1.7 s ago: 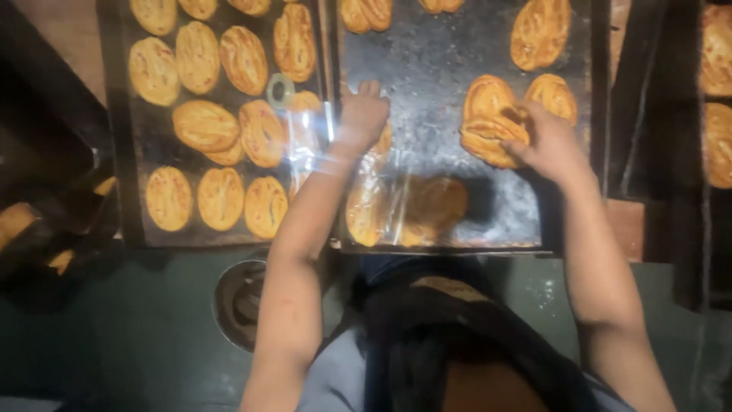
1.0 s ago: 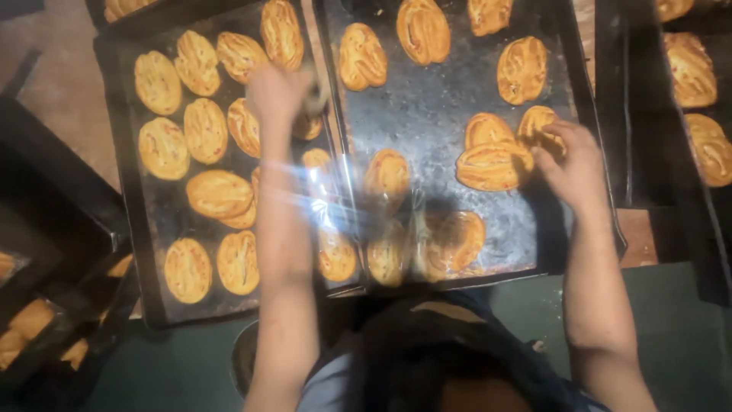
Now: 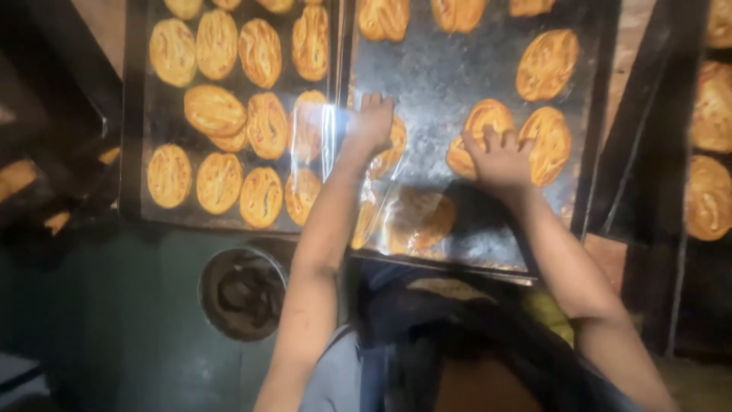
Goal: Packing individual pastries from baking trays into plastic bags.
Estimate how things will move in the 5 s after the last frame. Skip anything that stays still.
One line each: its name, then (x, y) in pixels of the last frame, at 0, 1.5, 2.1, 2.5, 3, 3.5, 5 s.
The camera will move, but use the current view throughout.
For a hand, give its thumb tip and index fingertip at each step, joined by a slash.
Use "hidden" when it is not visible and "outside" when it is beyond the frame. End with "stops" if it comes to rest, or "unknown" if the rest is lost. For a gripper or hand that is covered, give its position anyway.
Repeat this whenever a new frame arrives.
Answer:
stacked pair of oval pastries: (471, 157) (367, 114) (496, 158) (509, 180) (453, 164) (474, 196) (461, 248)
clear plastic bag: (398, 215) (398, 215) (398, 215) (398, 215) (398, 215) (398, 215) (442, 210)
left hand: (387, 142)/(390, 107) (369, 170)/(348, 152) (479, 181)/(475, 147) (484, 156)/(485, 147) (443, 187)/(437, 139) (349, 180)/(333, 145) (435, 229)/(440, 212)
right hand: (474, 164)/(470, 131) (363, 147)/(381, 117) (498, 178)/(532, 144) (520, 200)/(543, 165) (461, 195)/(496, 121) (485, 206)/(497, 182) (461, 266)/(453, 232)

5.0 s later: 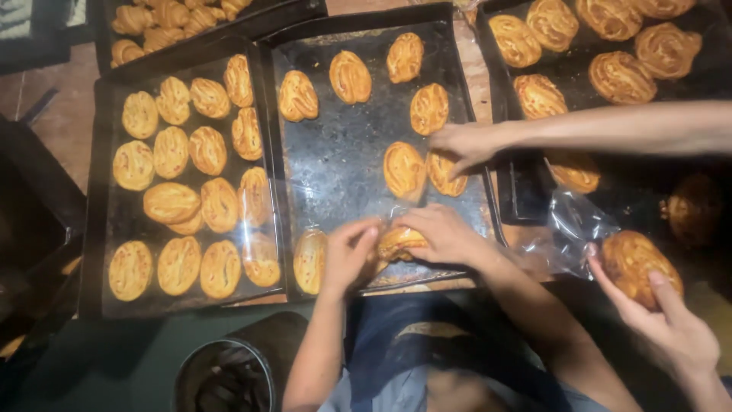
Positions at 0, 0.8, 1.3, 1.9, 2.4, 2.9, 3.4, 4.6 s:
stacked pair of oval pastries: (403, 241) (346, 232) (324, 211) (357, 180) (373, 166) (445, 1) hidden hidden
clear plastic bag: (387, 227) (338, 213) (319, 220) (357, 182) (377, 173) (451, 7) hidden hidden
golden oval pastry: (373, 254) (373, 254) (373, 254) (373, 254) (373, 254) (373, 254) (362, 242) (362, 188)
left hand: (375, 229)/(375, 215) (309, 196)/(304, 188) (283, 195)/(283, 194) (356, 192)/(355, 188) (411, 188)/(409, 184) (404, 217)/(395, 187) (372, 242)/(367, 218) (342, 211)/(346, 196)
right hand: (406, 254)/(388, 225) (356, 228)/(364, 200) (335, 210)/(353, 193) (376, 188)/(383, 173) (396, 172)/(410, 152) outside (383, 206)/(369, 185) (367, 187)/(375, 166)

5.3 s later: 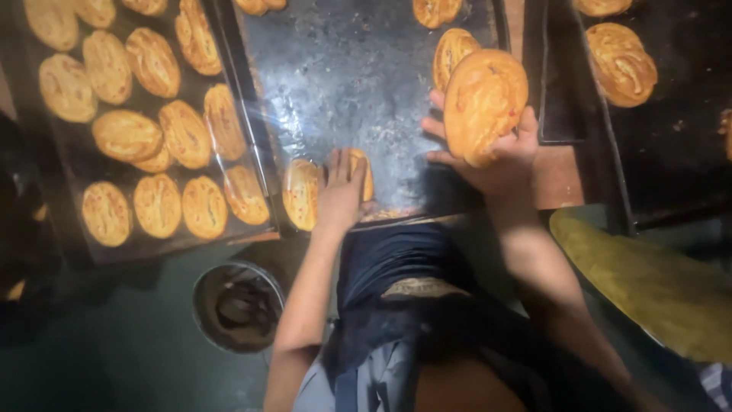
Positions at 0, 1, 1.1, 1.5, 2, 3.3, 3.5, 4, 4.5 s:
golden oval pastry: (485, 105) (334, 129) (291, 129) (245, 124) (369, 156) (389, 198) (404, 226) (249, 109) (195, 72)
golden oval pastry: (357, 175) (276, 160) (271, 185) (181, 142) (323, 159) (375, 185) (392, 216) (217, 86) (163, 48)
left hand: (375, 200)/(366, 151) (286, 184)/(275, 144) (278, 201)/(270, 153) (210, 166)/(173, 120) (334, 197)/(316, 130) (380, 213)/(371, 197) (384, 230)/(388, 217) (288, 145)/(276, 112) (252, 80)/(236, 73)
right hand: (533, 105)/(461, 80) (323, 169)/(345, 96) (289, 171)/(301, 95) (252, 167)/(264, 75) (387, 169)/(370, 97) (420, 203)/(403, 194) (417, 233)/(406, 221) (296, 133)/(277, 107) (261, 91)/(224, 59)

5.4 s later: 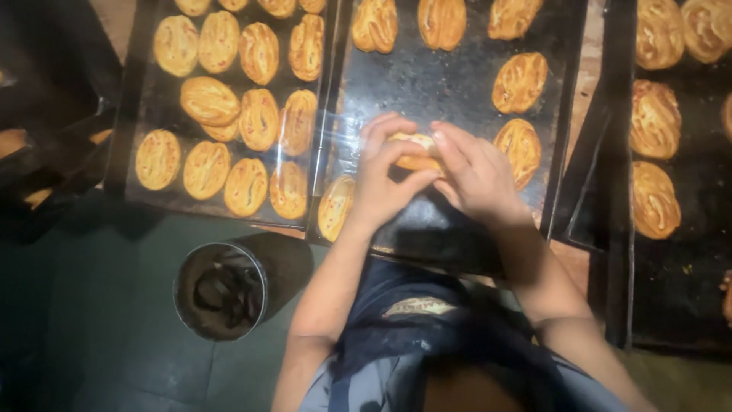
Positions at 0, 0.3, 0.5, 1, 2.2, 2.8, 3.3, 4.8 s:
golden oval pastry: (419, 154) (424, 186) (419, 189) (399, 183) (395, 199) stops
golden oval pastry: (412, 144) (419, 180) (413, 190) (393, 186) (390, 202) (390, 202) (390, 202) (397, 204)
clear plastic bag: (300, 149) (300, 149) (300, 149) (280, 109) (196, 113) (292, 158) (333, 138) (348, 115)
left hand: (431, 170)/(419, 157) (406, 172)/(404, 164) (368, 198)/(365, 181) (281, 154)/(278, 141) (153, 143)/(154, 143) (302, 164)/(281, 177) (340, 152)/(335, 160) (331, 113)/(330, 109)
right hand: (426, 177)/(438, 136) (427, 191)/(430, 163) (427, 201)/(426, 173) (412, 187)/(422, 166) (345, 90)/(349, 93) (302, 173)/(306, 159) (380, 177)/(374, 173) (401, 196)/(417, 169)

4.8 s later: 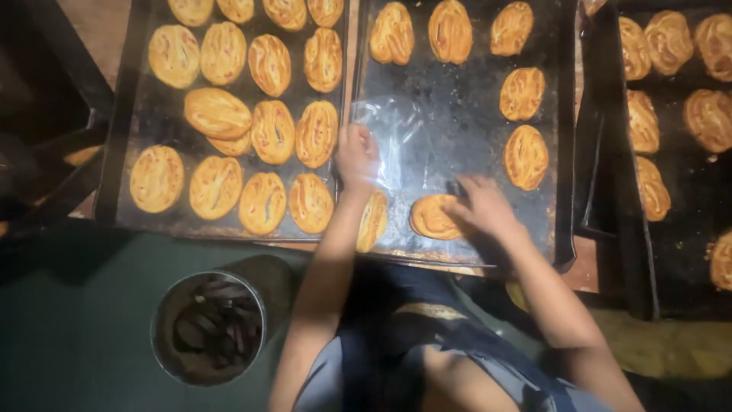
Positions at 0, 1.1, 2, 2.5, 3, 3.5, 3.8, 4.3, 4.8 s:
golden oval pastry: (439, 216) (452, 165) (413, 126) (400, 119) (498, 52) outside outside stops
golden oval pastry: (435, 221) (440, 167) (411, 130) (397, 124) (486, 61) outside outside stops
clear plastic bag: (387, 137) (445, 169) (396, 139) (406, 125) (509, 60) outside outside stops
clear plastic bag: hidden hidden hidden hidden (424, 138) (424, 156) (410, 143) (428, 160) (409, 122)
left hand: (366, 137)/(365, 133) (479, 192)/(481, 187) (439, 210)/(439, 206) (457, 178)/(459, 173) (525, 161)/(525, 155) (450, 204)/(437, 164) (438, 175)/(427, 156) (424, 124)/(422, 117) (386, 158)/(382, 159)
right hand: (444, 211)/(453, 182) (461, 175)/(466, 155) (434, 140)/(436, 128) (422, 137)/(432, 109) (502, 79)/(507, 67) outside outside (444, 145)/(430, 116) (438, 89)/(439, 85)

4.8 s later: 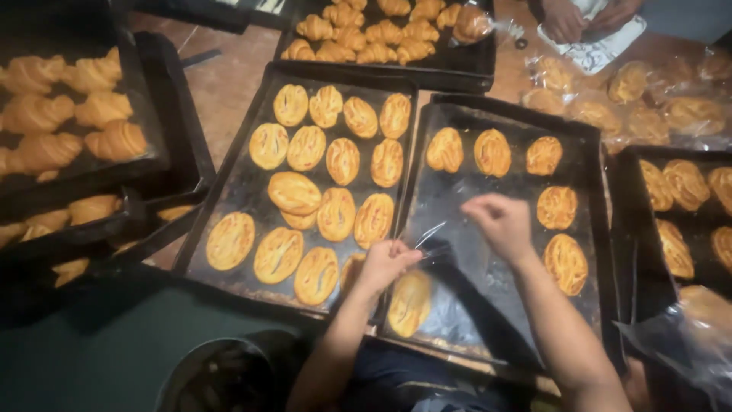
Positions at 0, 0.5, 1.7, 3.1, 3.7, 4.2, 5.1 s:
clear plastic bag: (440, 229) (479, 208) (501, 238) (482, 242) (482, 242) hidden hidden
pale oval pastry: (409, 302) (409, 302) (409, 302) (408, 296) (422, 294) (478, 267) (447, 237)
golden oval pastry: (295, 192) (295, 192) (295, 192) (295, 192) (294, 173) (386, 189) (441, 228)
left hand: (417, 256)/(413, 256) (408, 224)/(411, 231) (569, 310)/(550, 312) (320, 237)/(317, 219) (304, 183)/(300, 174) (354, 187)/(354, 176) (422, 225)/(418, 208)
right hand: (469, 206)/(470, 203) (541, 177)/(542, 177) (500, 242)/(494, 206) (410, 297)/(404, 255) (435, 286)/(437, 265) (481, 227)/(466, 208) (461, 239)/(463, 219)

